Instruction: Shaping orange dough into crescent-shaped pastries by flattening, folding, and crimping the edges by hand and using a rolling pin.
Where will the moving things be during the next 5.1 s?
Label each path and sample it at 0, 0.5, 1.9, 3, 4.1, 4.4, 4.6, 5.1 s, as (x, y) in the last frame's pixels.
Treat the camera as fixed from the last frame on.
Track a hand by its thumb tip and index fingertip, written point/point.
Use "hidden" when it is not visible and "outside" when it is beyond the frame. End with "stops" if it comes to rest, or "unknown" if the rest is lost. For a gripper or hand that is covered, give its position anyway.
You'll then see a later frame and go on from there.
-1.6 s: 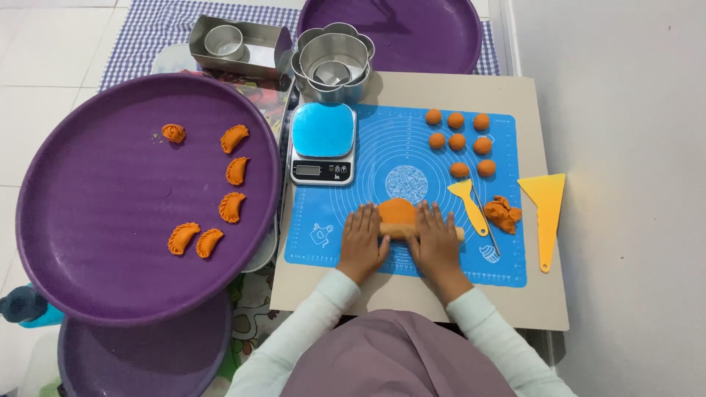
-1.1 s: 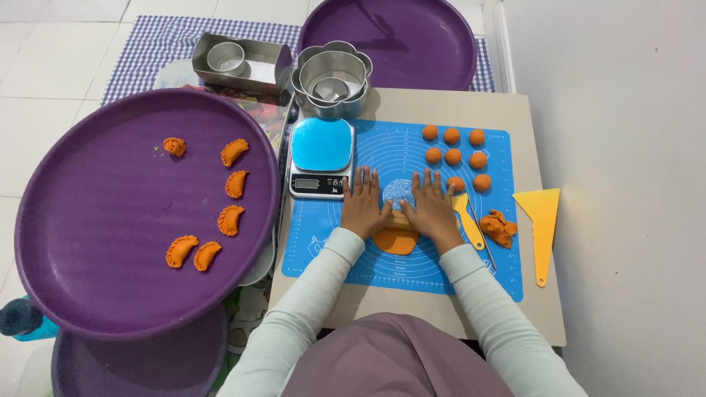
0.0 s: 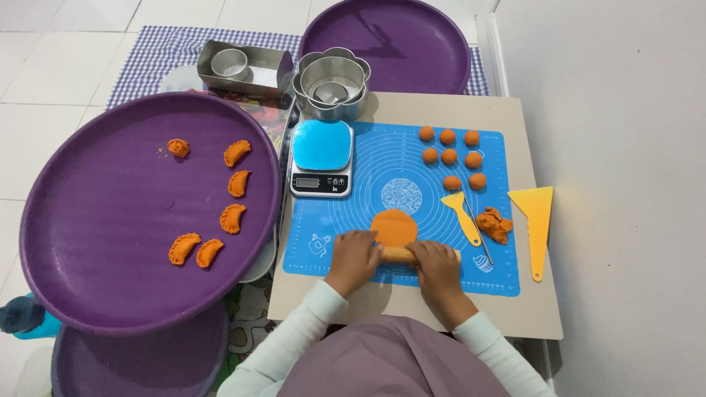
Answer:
wooden rolling pin: (402, 255) (469, 238) (456, 234) (436, 233) (400, 220) (404, 209) (402, 212) (398, 233)
flat orange dough disc: (394, 230) (396, 231) (410, 222) (390, 222) stops
left hand: (382, 248)/(378, 234) (396, 231)/(392, 211) (389, 210)/(391, 197) (399, 255)/(389, 226) (395, 196)/(372, 166) (389, 173)/(364, 149) (389, 180)/(364, 156) (394, 231)/(372, 198)
right hand: (417, 264)/(407, 244) (468, 255)/(469, 241) (462, 245)/(454, 235) (435, 246)/(438, 232) (403, 202)/(407, 177) (416, 176)/(424, 156) (412, 183)/(423, 161) (412, 224)/(415, 203)

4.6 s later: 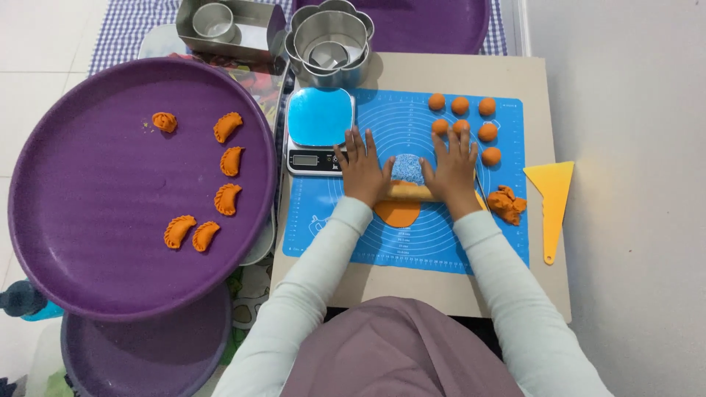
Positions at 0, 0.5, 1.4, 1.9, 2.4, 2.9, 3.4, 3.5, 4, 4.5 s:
wooden rolling pin: (409, 192) (405, 215) (507, 119) (508, 105) stops
left hand: (395, 157)/(368, 130) (400, 212)/(377, 177) (405, 237)/(392, 198) (404, 236)/(394, 201) (399, 230)/(393, 201) (396, 229)/(396, 204) stops
right hand: (421, 161)/(433, 135) (419, 205)/(423, 181) (503, 145)/(522, 139) (501, 125)/(519, 129) (505, 124)/(523, 127) (502, 127)/(523, 129) (502, 131)/(524, 128) (503, 131)/(525, 127) (504, 133)/(524, 122) (505, 138)/(527, 122)

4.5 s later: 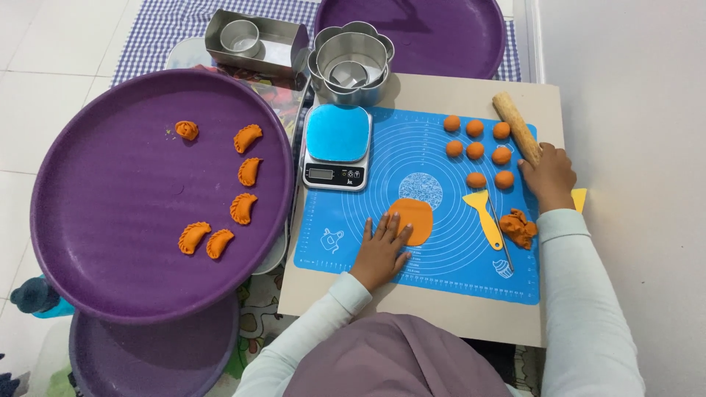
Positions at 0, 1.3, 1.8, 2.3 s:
left hand: (410, 252)/(412, 226) (404, 236)/(399, 205) (382, 218)/(385, 201) (374, 216)/(378, 200)
right hand: (519, 163)/(541, 148) (406, 246)/(404, 222) (523, 235)/(528, 226) (536, 237)/(531, 212)

